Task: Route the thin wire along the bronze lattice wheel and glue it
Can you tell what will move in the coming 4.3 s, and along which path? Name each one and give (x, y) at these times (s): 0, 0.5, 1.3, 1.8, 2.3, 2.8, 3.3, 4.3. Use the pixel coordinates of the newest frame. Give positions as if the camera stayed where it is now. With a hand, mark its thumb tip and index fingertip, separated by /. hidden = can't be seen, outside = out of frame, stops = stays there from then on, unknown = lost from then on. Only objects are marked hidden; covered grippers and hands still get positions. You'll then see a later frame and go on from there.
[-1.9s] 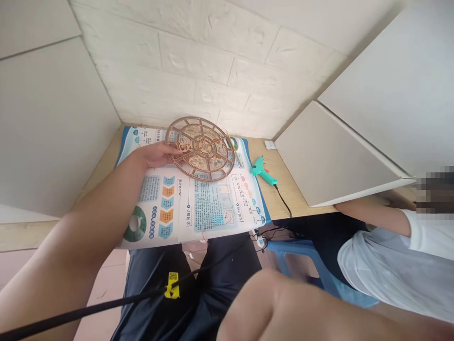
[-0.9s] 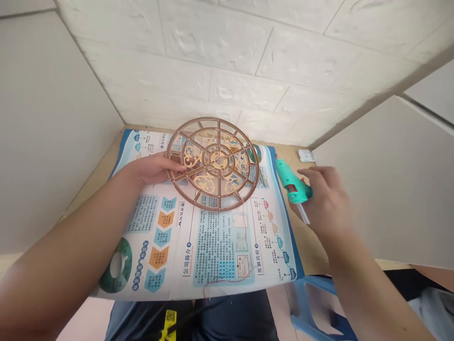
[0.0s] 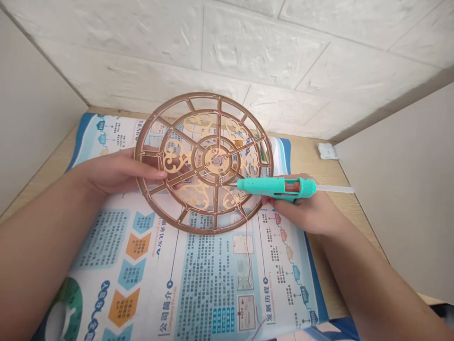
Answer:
bronze lattice wheel: (206, 163) (204, 166) (201, 167) (201, 167) (201, 167) (201, 166) (205, 170) (202, 172)
teal hot glue gun: (278, 188) (272, 190) hidden hidden (275, 187) (274, 187) (324, 168) (323, 188)
left hand: (167, 175)/(188, 168) (168, 176)/(190, 169) (169, 177)/(192, 164) (169, 177)/(188, 170) (170, 177)/(194, 164) (169, 178)/(194, 161) (171, 173)/(189, 168) (163, 176)/(180, 176)
right hand: (268, 202)/(256, 200) (262, 202)/(236, 188) unknown

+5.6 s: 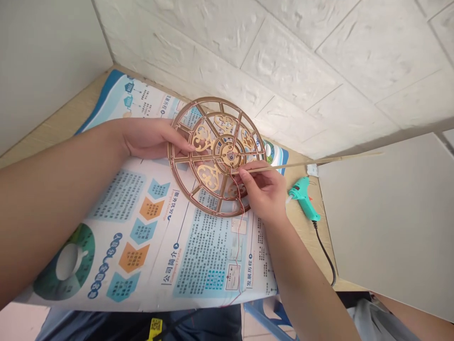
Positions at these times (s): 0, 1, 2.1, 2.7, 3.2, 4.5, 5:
long bamboo stick: (306, 162) (310, 161) (307, 160) (307, 157) (304, 159) (299, 154) (295, 161)
right hand: (238, 168)/(239, 172) (236, 171)/(236, 177) (235, 171)/(234, 176) (231, 172)/(232, 177) (232, 172)/(232, 177) (230, 173)/(231, 175) (248, 167)/(247, 170)

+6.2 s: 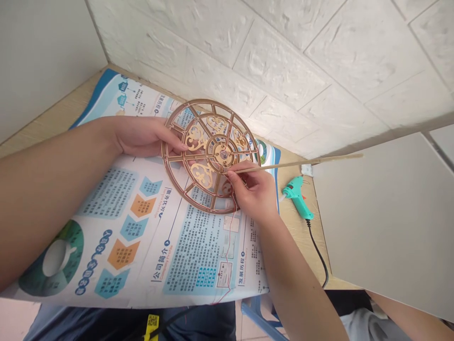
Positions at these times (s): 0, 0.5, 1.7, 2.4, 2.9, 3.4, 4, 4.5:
bronze lattice wheel: (212, 156) (211, 156) (210, 156) (212, 157) (216, 155) (219, 157) (220, 149) (219, 140)
long bamboo stick: (294, 164) (283, 153) (282, 155) (277, 175) (278, 152) (295, 143) (299, 182) (257, 217)
thin pinkish wire: (233, 217) (231, 218) (230, 217) (226, 218) (230, 221) (233, 224) (225, 225) (225, 224)
left hand: (192, 150)/(207, 152) (191, 151)/(208, 152) (193, 150)/(205, 154) (190, 151)/(197, 154) (187, 149)/(200, 148) (188, 149)/(201, 146) (174, 74)/(205, 133) (183, 132)/(203, 135)
right hand: (229, 171)/(225, 175) (226, 171)/(224, 174) (227, 168)/(225, 172) (223, 173)/(216, 178) (257, 153)/(253, 166) (245, 161)/(250, 179) (257, 161)/(251, 160) (221, 182)/(228, 179)

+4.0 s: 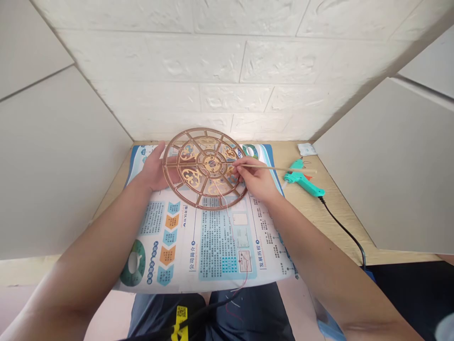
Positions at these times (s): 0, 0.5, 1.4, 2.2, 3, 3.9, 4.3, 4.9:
long bamboo stick: (273, 169) (246, 206) (260, 203) (252, 193) (251, 191) (249, 184) (252, 184) (252, 177)
thin pinkish wire: (230, 220) (225, 217) (221, 206) stops
left hand: (165, 140)/(195, 161) (179, 167)/(193, 163) (182, 178)/(197, 167) (184, 178)/(200, 165) stops
right hand: (235, 165)/(233, 166) (213, 189)/(218, 185) (223, 183)/(224, 184) (218, 181)/(220, 186) (219, 180)/(225, 187) (216, 175)/(222, 188) (216, 176)/(224, 186) (214, 174)/(222, 184)

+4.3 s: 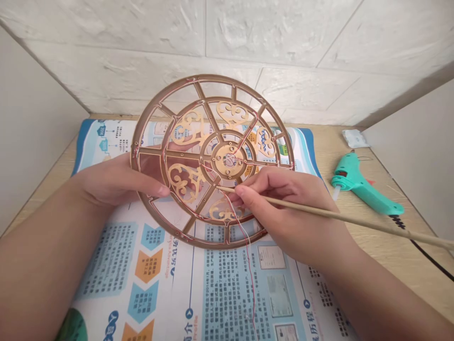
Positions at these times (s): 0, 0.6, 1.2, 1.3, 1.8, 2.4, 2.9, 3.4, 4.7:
long bamboo stick: (336, 216) (338, 201) (338, 197) (338, 198) (339, 209) (338, 198) (333, 219) (335, 202) (329, 198)
right hand: (234, 185)/(251, 207) (233, 180)/(249, 202) (235, 168)/(239, 203) (235, 169)/(239, 206) (245, 194)/(259, 186) (246, 183)/(264, 206) (246, 193)/(260, 214) (249, 180)/(259, 207) (265, 164)/(262, 212)

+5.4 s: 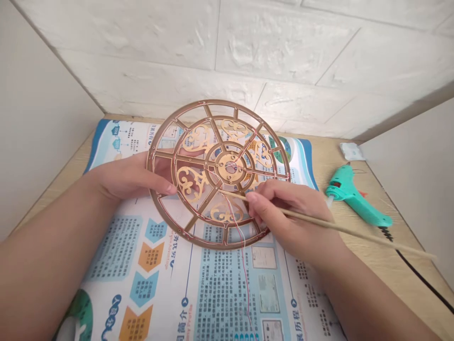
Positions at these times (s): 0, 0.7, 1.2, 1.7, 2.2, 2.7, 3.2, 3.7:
bronze lattice wheel: (220, 173) (218, 176) (216, 177) (214, 175) (212, 177) stops
long bamboo stick: (325, 224) (253, 223) (296, 160) (268, 171) (260, 177) (239, 186) (247, 171) (240, 175)
thin pinkish wire: (244, 246) (258, 287) (257, 267) (256, 268) (253, 269) stops
left hand: (179, 193)/(213, 161) (175, 189)/(205, 163) (174, 191)/(207, 161) (174, 191)/(208, 168) (173, 192)/(206, 165) (174, 190)/(205, 161) (175, 192)/(211, 163) (176, 191)/(207, 169)
right hand: (244, 191)/(261, 219) (237, 227)/(249, 232) (249, 196)/(252, 202) (246, 195)/(248, 204) (243, 193)/(245, 201) (241, 197)/(243, 202) (242, 200)/(246, 208) (241, 199)/(244, 204)

